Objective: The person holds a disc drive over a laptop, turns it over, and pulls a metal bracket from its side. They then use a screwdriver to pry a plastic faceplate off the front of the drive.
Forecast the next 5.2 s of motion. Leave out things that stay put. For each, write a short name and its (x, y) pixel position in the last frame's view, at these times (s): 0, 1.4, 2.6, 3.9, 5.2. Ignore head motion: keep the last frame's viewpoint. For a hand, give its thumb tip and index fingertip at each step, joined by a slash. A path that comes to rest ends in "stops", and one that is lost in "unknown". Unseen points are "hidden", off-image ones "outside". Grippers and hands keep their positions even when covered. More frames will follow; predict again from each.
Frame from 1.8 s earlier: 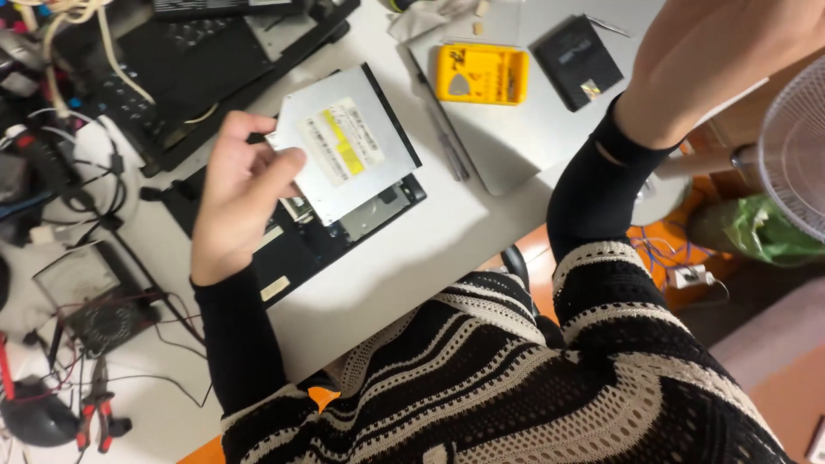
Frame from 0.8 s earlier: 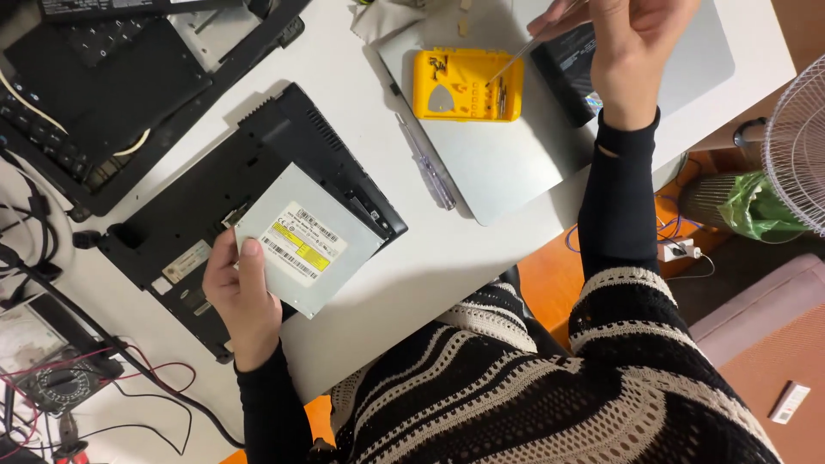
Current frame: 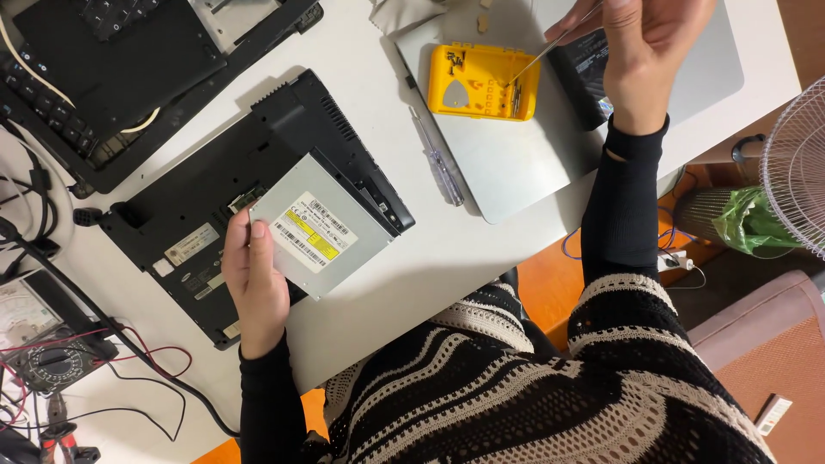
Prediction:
silver optical disc drive with yellow label: (318, 226) (263, 243) (263, 243) (263, 243) (264, 227)
long screwdriver with yellow and red handle: (567, 31) (392, 108) (412, 128) (416, 131) (386, 83)
left hand: (256, 226)/(273, 212) (292, 219)/(271, 210) (275, 217)/(262, 217) (269, 214)/(254, 213) (296, 249)/(191, 181)
right hand: (620, 1)/outside (418, 89)/(413, 48) (441, 123)/(469, 66) (444, 132)/(481, 73) (415, 77)/(476, 21)

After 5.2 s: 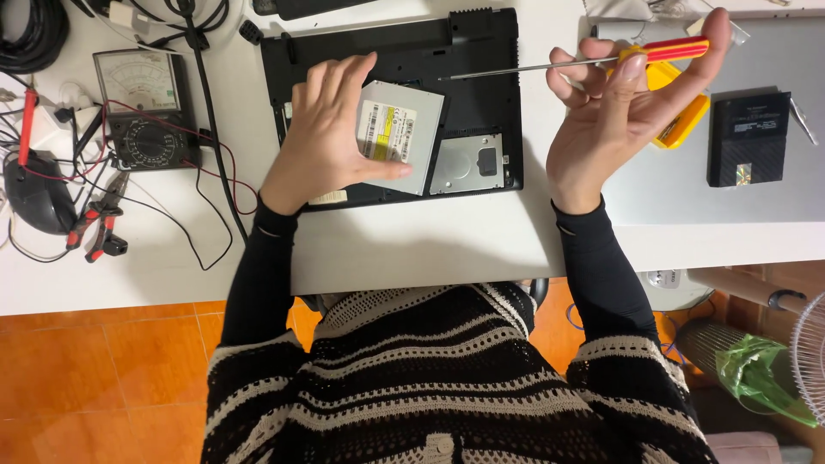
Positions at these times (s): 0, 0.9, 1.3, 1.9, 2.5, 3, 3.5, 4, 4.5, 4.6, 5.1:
silver optical disc drive with yellow label: (393, 135) (417, 119) (476, 133) (473, 163) (476, 172) (480, 174) (488, 181) stops
long screwdriver with yellow and red handle: (593, 61) (749, 29) (817, 119) (767, 123) (765, 128) (763, 134) (773, 109) (760, 105) (757, 113) (753, 115) (741, 103)
left hand: (408, 170)/(365, 59) (387, 85)/(403, 82) (436, 84)/(448, 73) (441, 122)/(448, 75) (449, 130)/(458, 84) (457, 132)/(463, 92) (465, 126)/(476, 101) (471, 126)/(480, 107) stops
right hand: (635, 64)/(717, 44) (789, 36)/outside outside outside outside (805, 146)/outside outside outside outside outside outside

